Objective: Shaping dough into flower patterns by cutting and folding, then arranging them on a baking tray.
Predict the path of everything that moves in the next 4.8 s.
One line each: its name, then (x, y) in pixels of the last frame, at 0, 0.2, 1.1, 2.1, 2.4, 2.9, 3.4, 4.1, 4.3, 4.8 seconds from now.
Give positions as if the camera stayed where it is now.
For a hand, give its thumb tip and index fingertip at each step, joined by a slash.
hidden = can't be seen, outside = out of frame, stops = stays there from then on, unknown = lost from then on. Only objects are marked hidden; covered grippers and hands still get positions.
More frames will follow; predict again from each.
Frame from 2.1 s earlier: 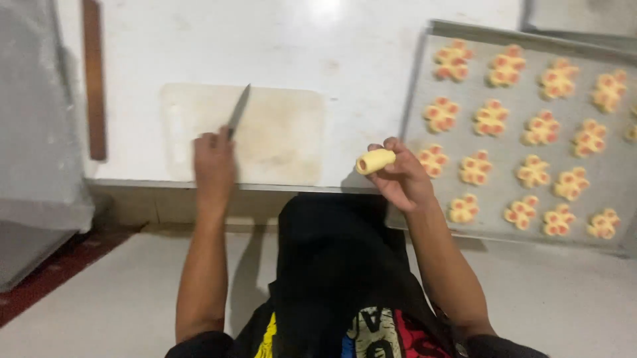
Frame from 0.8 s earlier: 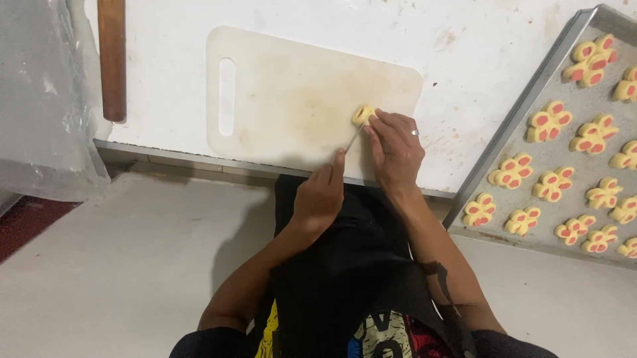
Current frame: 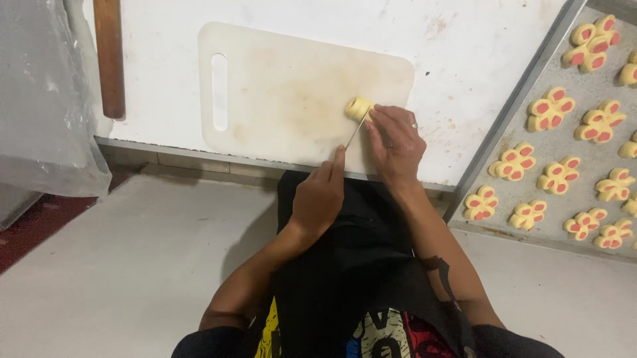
black-handled knife: (349, 140) (345, 141) (342, 155) (320, 138) (288, 91) stops
sausage-filled dough piece: (360, 109) (361, 110) (366, 112) (366, 113) (363, 108) (380, 146) (366, 153) (363, 167) (366, 166) (368, 158)
left hand: (336, 174)/(343, 147) (333, 172)/(337, 147) (332, 187)/(333, 162) (305, 165)/(312, 144) (333, 118)/(341, 91) (381, 156)/(368, 133) (343, 145)/(339, 141) (347, 176)/(334, 155) (354, 174)/(346, 162) (365, 171)/(360, 157)
right hand: (366, 120)/(370, 113) (367, 118)/(372, 112) (378, 122)/(383, 112) (378, 120)/(389, 99) (366, 123)/(378, 92) (380, 177)/(384, 124) (369, 175)/(366, 131) (382, 190)/(375, 136) (380, 173)/(384, 154) (374, 164)/(381, 153)

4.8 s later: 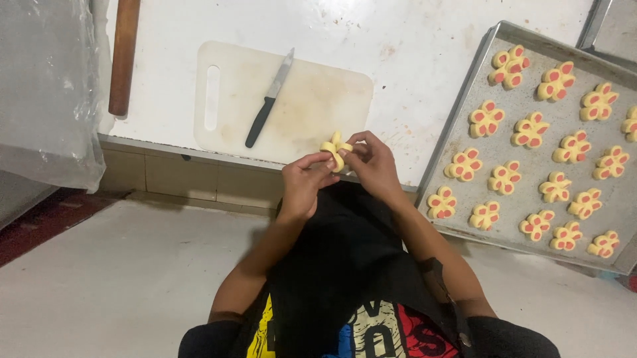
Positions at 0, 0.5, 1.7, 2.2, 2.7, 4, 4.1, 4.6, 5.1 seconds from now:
sausage-filled dough piece: (335, 150) (317, 140) (324, 140) (364, 143) (475, 157) outside outside outside outside
left hand: (334, 162)/(330, 153) (333, 159)/(313, 158) (304, 132)/(307, 133) (338, 126)/(343, 122) (410, 142)/(420, 141) outside (633, 215)/outside outside (633, 207)/outside
right hand: (339, 153)/(346, 145) (328, 147)/(335, 135) (329, 152)/(333, 135) (359, 148)/(358, 141) (420, 160)/(427, 149) outside outside outside outside

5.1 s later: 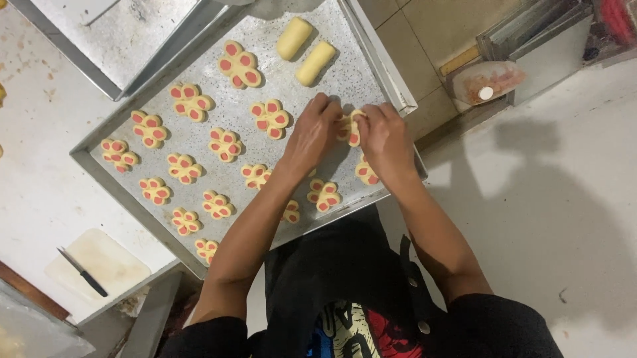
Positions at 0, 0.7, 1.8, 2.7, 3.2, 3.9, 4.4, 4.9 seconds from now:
black-handled knife: (82, 271) (82, 271) (82, 271) (115, 281) (123, 273) (124, 276) (133, 277) (130, 269)
sausage-filled dough piece: (350, 127) (330, 126) (156, 257) hidden hidden hidden hidden hidden
sausage-filled dough piece: (316, 63) (316, 63) (156, 222) (98, 263) (100, 260) (98, 262) (98, 263) (103, 259)
left hand: (341, 123)/(341, 116) (339, 128)/(341, 118) (89, 286)/(67, 290) (117, 299)/(101, 292) (126, 291)/(106, 285) (124, 299)/(109, 290) (133, 301)/(117, 290) (130, 293)/(113, 283)
right hand: (357, 118)/(361, 111) (342, 145)/(349, 113) (138, 249)/(128, 228) (86, 278)/(85, 273) (86, 272)/(86, 267) (87, 275)/(88, 271) (85, 275)/(86, 266) (95, 271)/(94, 265)

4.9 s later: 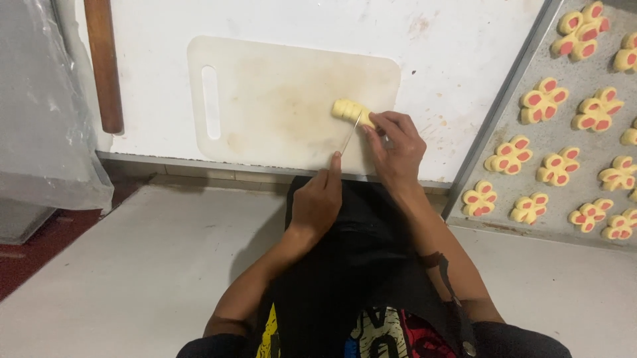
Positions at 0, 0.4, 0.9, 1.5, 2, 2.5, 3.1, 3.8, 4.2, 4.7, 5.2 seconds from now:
black-handled knife: (343, 147) (337, 162) (347, 149) (276, 106) stops
sausage-filled dough piece: (352, 112) (356, 114) (354, 112) (351, 110) (379, 153) (384, 210) (405, 269) (439, 305) (429, 300) (433, 282) (444, 291)
left hand: (334, 179)/(339, 153) (329, 193)/(331, 170) (338, 179)/(342, 153) (330, 124)/(336, 91) (383, 154)/(372, 140) (375, 196)/(380, 188) (385, 273)/(377, 260) (410, 299)/(417, 294) (429, 315)/(420, 303) (431, 293)/(412, 289) (444, 304)/(436, 302)
right hand: (366, 124)/(372, 116) (368, 127)/(376, 114) (369, 120)/(376, 111) (362, 121)/(365, 95) (376, 166)/(378, 134) (386, 223)/(387, 194) (419, 280)/(424, 265) (452, 333)/(452, 315) (431, 305)/(434, 288) (437, 293)/(439, 269) (442, 291)/(451, 277)

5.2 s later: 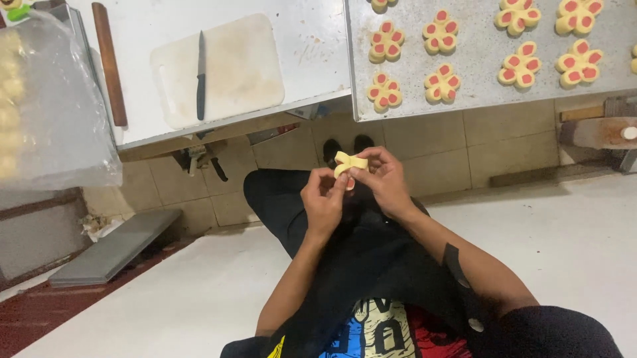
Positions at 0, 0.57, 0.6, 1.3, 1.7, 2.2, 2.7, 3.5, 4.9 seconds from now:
sausage-filled dough piece: (348, 166) (341, 170) (342, 172) (339, 172) (347, 170) (338, 166) (335, 138) (420, 88) outside
left hand: (346, 175)/(340, 176) (332, 173)/(332, 176) (331, 174)/(332, 176) (321, 160)/(327, 151) (349, 172)/(333, 163) (322, 149)/(318, 143) (329, 137)/(319, 120) (422, 89)/(412, 69) outside
right hand: (351, 170)/(359, 157) (342, 182)/(353, 169) (340, 183)/(353, 171) (351, 171)/(355, 159) (346, 171)/(356, 155) (342, 170)/(345, 153) (342, 130)/(340, 128) (435, 70)/(435, 69) outside

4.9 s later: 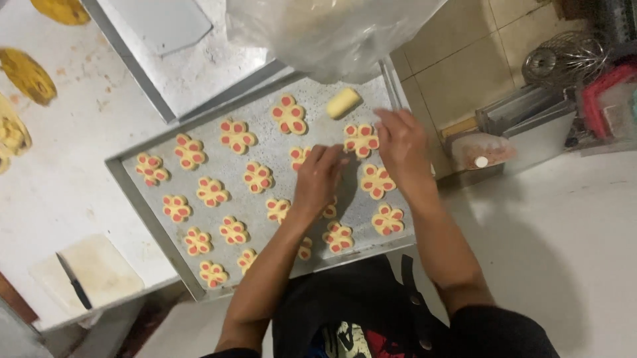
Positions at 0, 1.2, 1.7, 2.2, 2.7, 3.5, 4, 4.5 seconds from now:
black-handled knife: (74, 280) (71, 279) (92, 295) (108, 283) (104, 286) (96, 289) (99, 300) (100, 286)
sausage-filled dough piece: (343, 102) (83, 285) (83, 274) (82, 274) stops
left hand: (346, 161)/(345, 151) (70, 290)/(65, 285) (92, 309)/(84, 300) (110, 302)/(99, 290) (107, 312)/(97, 298) (98, 313)/(88, 301) (98, 321)/(90, 308) (101, 305)/(92, 294)
right hand: (378, 124)/(374, 113) (95, 292)/(75, 278) (84, 278)/(86, 270) stops

